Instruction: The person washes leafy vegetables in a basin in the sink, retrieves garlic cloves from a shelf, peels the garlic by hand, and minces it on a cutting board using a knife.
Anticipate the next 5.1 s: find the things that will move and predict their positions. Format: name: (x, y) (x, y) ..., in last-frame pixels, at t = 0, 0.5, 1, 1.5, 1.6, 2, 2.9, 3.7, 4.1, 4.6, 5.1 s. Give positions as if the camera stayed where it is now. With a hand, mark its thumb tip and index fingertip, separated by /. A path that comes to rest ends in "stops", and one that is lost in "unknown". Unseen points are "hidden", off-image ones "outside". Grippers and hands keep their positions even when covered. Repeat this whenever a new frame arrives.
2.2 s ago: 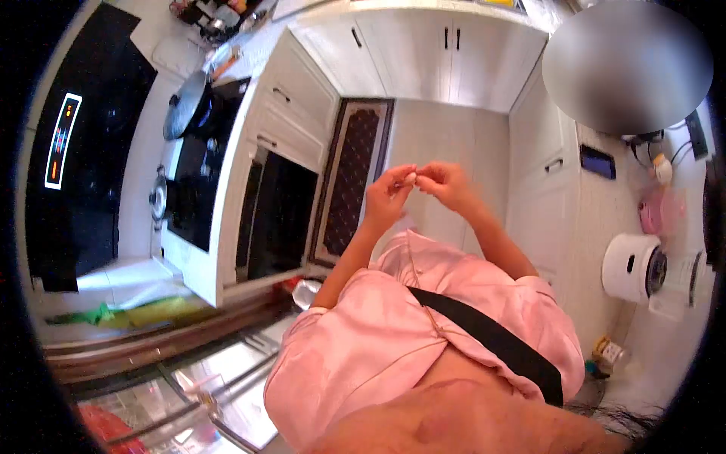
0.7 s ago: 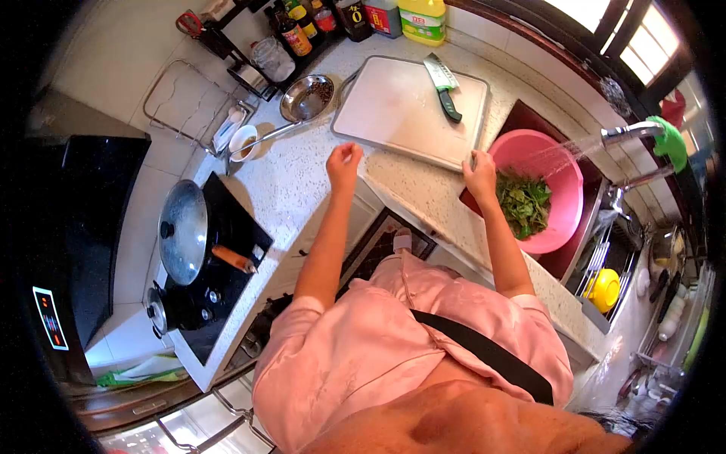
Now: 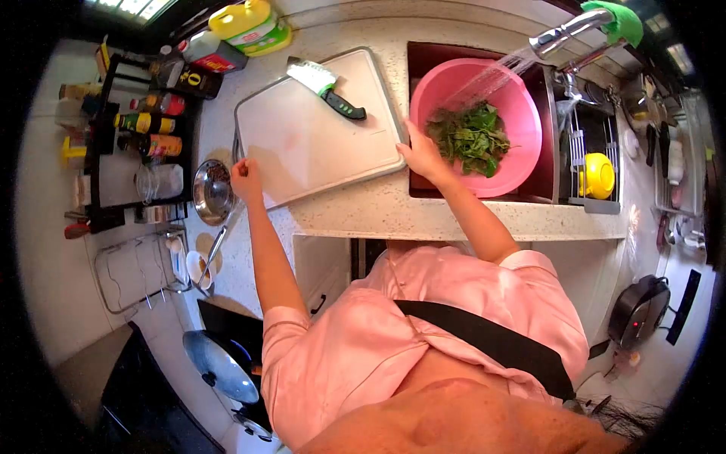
white cutting board with gray rim: (320, 128) (358, 143) stops
kitchen knife with green and black handle: (324, 90) (324, 90) (375, 97) (420, 178) (420, 193) (416, 192) (415, 163) (406, 152) (400, 148) (409, 155) (409, 156)
garlic cloves: (282, 207) (282, 188) (324, 189) (377, 190) hidden hidden hidden hidden hidden hidden hidden
left hand: (251, 160)/(246, 160) (289, 177)/(281, 175) (382, 185)/(373, 174) (365, 157)/(344, 138) (401, 152)/(384, 124) (405, 154)/(387, 128) unknown
right hand: (398, 146)/(408, 120) (448, 171)/(451, 151) (404, 136)/(409, 112) (450, 206)/(444, 183) (447, 217)/(440, 194) (444, 208)/(437, 189) (360, 213)/(333, 180) (351, 202)/(328, 171) (351, 199)/(328, 172) (349, 199)/(327, 168) (349, 195)/(328, 164)

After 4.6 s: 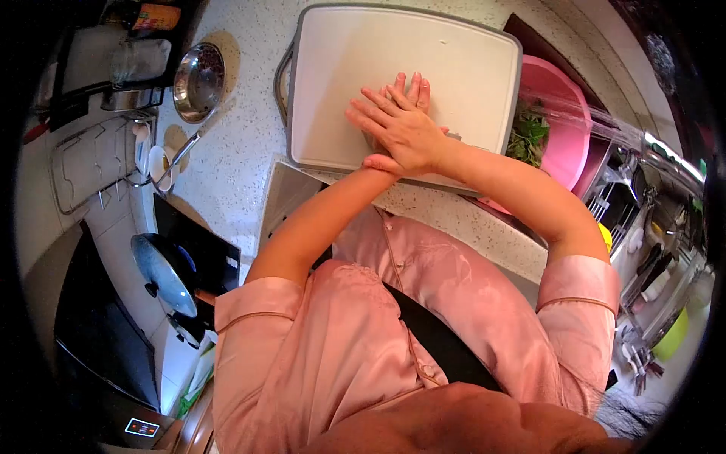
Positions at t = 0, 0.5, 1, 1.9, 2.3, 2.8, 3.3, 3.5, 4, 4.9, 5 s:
kitchen knife with green and black handle: (453, 137) (454, 133) (452, 147) (490, 170) (496, 195) (496, 188) (504, 168) (489, 182) (493, 170) (496, 169) (503, 168)
garlic cloves: hidden hidden hidden (417, 192) (463, 212) stops
right hand: (366, 163)/(353, 111) (368, 159)/(356, 107) (376, 152)/(373, 110) (487, 216)/(492, 200) (498, 230)/(516, 216) (509, 221)/(522, 207) (513, 205)/(526, 195) (506, 204)/(522, 194) (510, 192)/(524, 187) (508, 199)/(523, 193) (513, 197)/(528, 191)

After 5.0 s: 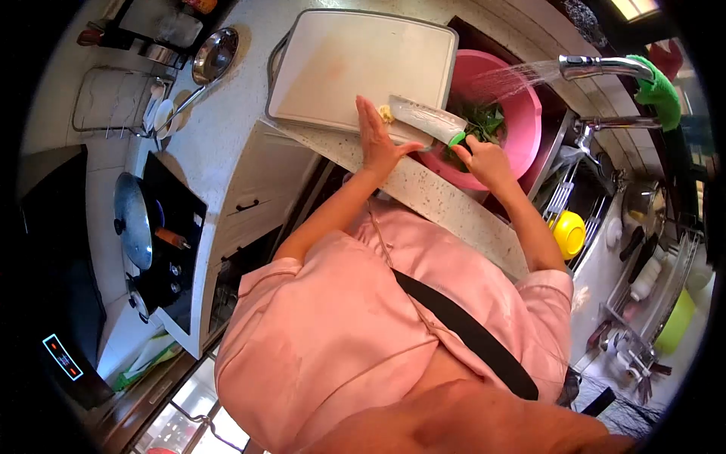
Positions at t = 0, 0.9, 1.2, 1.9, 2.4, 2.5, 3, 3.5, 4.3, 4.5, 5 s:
kitchen knife with green and black handle: (441, 127) (427, 122) (419, 102) (418, 135) (434, 122) (440, 96) (418, 100) (407, 71) stops
left hand: (419, 146)/(364, 101) (387, 134)/(345, 103) (369, 115)/(337, 89) (359, 111)/(342, 88) (363, 109)/(350, 84) (364, 109)/(354, 86) (355, 92)/(352, 77) (369, 93)/(373, 82) (459, 75)/(448, 53) (452, 65)/(442, 52) (391, 69)/(387, 65)
right hand: (453, 152)/(471, 151) (439, 151)/(455, 149) (425, 142)/(443, 140) (425, 164)/(446, 159) (438, 149)/(457, 152) (441, 126)/(454, 134) (440, 116)/(430, 145) (435, 100)/(444, 93) (569, 151)/(584, 156) (537, 145)/(545, 142) (454, 79)/(455, 68)

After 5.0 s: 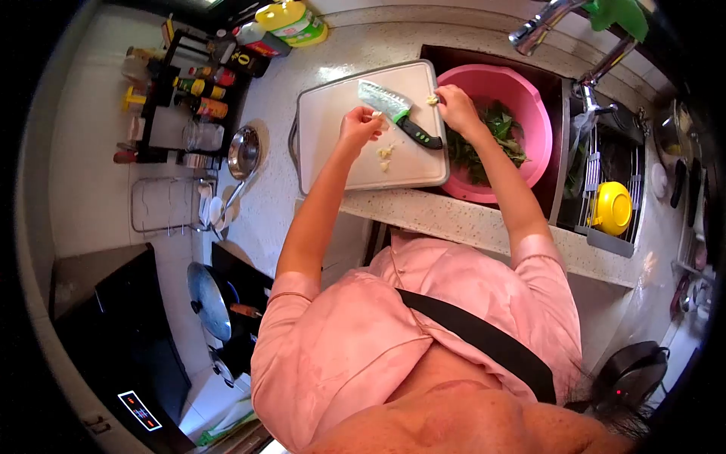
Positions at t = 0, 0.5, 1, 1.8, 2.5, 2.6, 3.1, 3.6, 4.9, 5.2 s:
garlic cloves: (385, 154) (385, 154) (370, 152) (379, 156) (385, 155) stops
papery garlic skin: hidden hidden hidden (383, 147) (388, 145) (388, 145) (405, 140) (412, 149) (415, 185) (424, 184)
left hand: (382, 118)/(378, 116) (357, 162)/(357, 159) (365, 152)/(370, 150) (369, 151)/(377, 148) (376, 156)/(381, 149) (378, 156)/(382, 148) (379, 155)/(382, 149) (348, 156)/(352, 150) (376, 148)/(376, 143) (399, 143)/(398, 138)
right hand: (440, 102)/(437, 92) (409, 111)/(405, 106) (373, 150)/(372, 144) (384, 146)/(384, 144) (390, 143)/(388, 144) (390, 143)/(388, 145) (407, 135)/(407, 135) (419, 146)/(418, 146) (422, 180)/(421, 178) (429, 176)/(427, 174)

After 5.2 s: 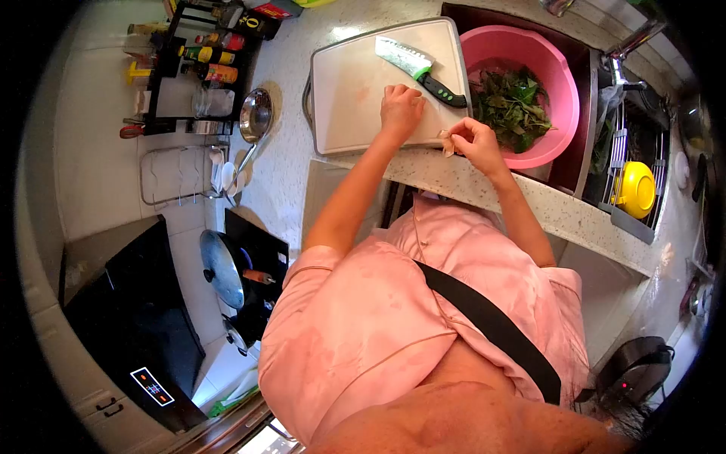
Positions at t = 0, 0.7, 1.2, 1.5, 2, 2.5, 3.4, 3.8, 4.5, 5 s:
papery garlic skin: (447, 144) (434, 149) (358, 254) (339, 333) (352, 382) (336, 384) hidden hidden hidden hidden
left hand: (420, 100)/(419, 95) (423, 139)/(435, 139) (358, 258)/(351, 250) (342, 334)/(328, 331) (354, 383)/(351, 384) (354, 403)/(349, 394) (350, 405)/(342, 396) (337, 379)/(340, 369) (412, 192)/(413, 184) (418, 129)/(411, 107)
right hand: (453, 135)/(451, 133) (440, 139)/(436, 135) (356, 248)/(360, 246) (335, 327)/(336, 324) (350, 382)/(351, 381) (336, 385)/(334, 384) (351, 396)/(347, 394) (346, 371)/(343, 369) (507, 149)/(513, 151) (436, 100)/(430, 71)

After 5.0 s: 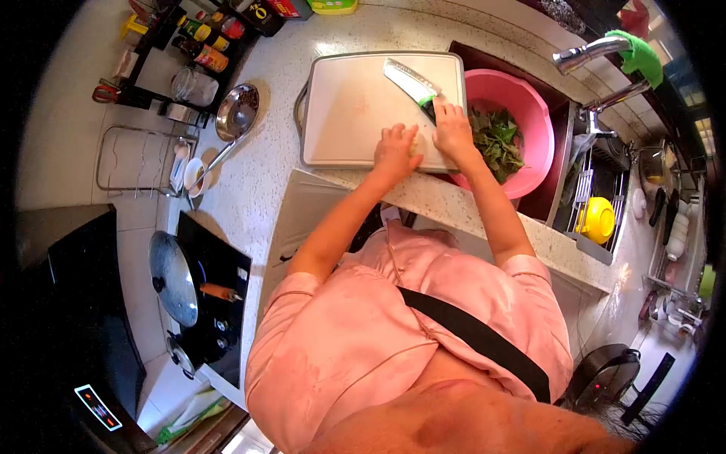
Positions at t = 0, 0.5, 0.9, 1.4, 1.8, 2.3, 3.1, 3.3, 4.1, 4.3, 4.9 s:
kitchen knife with green and black handle: (421, 93) (421, 140) (427, 142) (415, 143) (412, 147) (407, 142) stops
garlic cloves: (415, 144) (389, 134) stops
left hand: (416, 153)/(414, 130) (394, 144)/(385, 124) (395, 146)/(385, 121) (395, 140)/(386, 124) (390, 136)/(386, 126) (389, 132)/(389, 130) stops
right hand: (437, 128)/(438, 100) (440, 157)/(443, 148) (448, 163)/(447, 151) (432, 164)/(433, 151) (429, 169)/(431, 159) stops

